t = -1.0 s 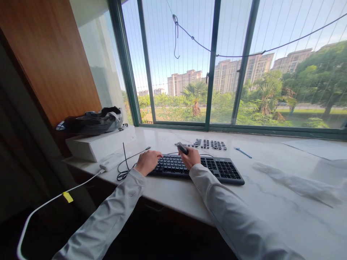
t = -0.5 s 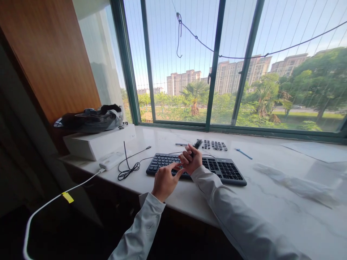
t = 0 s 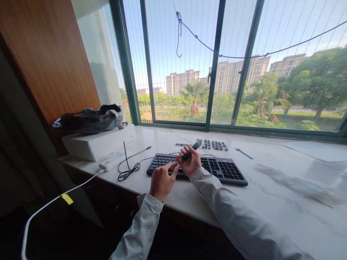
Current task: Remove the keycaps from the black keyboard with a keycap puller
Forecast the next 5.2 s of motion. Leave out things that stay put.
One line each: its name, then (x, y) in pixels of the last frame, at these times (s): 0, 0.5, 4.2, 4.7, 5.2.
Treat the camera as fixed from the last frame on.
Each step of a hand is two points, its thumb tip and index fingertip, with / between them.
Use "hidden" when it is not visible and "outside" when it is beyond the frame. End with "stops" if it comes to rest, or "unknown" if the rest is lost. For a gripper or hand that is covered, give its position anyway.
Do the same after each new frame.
black-handled keycap puller: (189, 152) (192, 149) hidden (168, 151) (155, 160)
left hand: (179, 166)/(178, 163) (162, 167)/(162, 165) (162, 168)/(163, 167) (160, 168)/(161, 167) (153, 171)/(154, 171)

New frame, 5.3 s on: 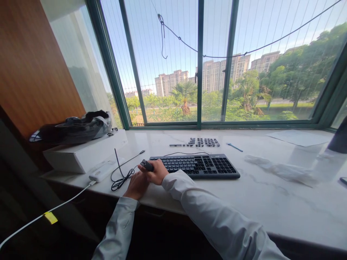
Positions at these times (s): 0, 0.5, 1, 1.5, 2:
black-handled keycap puller: (148, 166) (156, 160) (152, 163) (154, 159) (153, 164)
small black keycap: hidden hidden hidden (143, 165) (150, 138)
left hand: (148, 175)/(149, 176) (148, 168)/(148, 166) (146, 168)/(148, 165) (147, 167)/(146, 164) (153, 141)/(151, 139)
right hand: (140, 169)/(147, 174) (156, 161)/(157, 159) (156, 167)/(153, 162) (153, 162)/(155, 162) (155, 161)/(158, 161)

